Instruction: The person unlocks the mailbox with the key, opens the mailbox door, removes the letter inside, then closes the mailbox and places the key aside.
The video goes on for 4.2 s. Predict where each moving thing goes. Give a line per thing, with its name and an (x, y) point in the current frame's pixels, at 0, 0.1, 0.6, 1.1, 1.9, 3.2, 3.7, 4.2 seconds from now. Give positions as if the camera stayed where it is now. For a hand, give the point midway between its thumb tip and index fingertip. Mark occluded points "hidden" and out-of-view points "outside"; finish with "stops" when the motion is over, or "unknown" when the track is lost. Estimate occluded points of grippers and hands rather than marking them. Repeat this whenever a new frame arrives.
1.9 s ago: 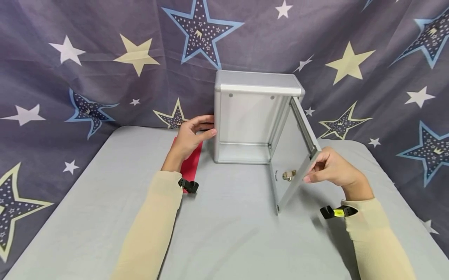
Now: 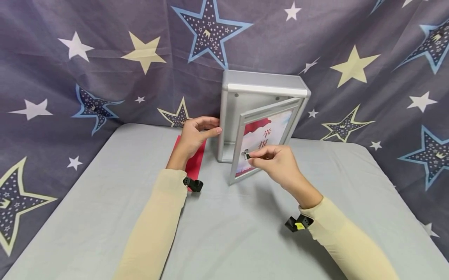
silver-framed mailbox door: (265, 139) (264, 138) (262, 134) (260, 130) stops
small mailbox keys: (248, 156) (248, 155) (240, 146) (236, 138) stops
right hand: (243, 159) (242, 158) (234, 149) (230, 141) stops

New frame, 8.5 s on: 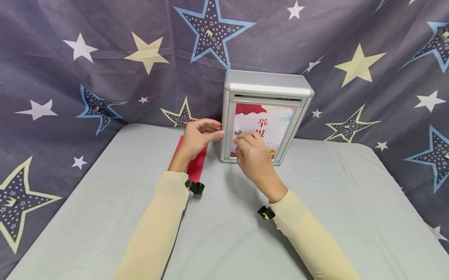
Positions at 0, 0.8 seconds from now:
small mailbox keys: (236, 141) (247, 155)
right hand: (231, 142) (242, 151)

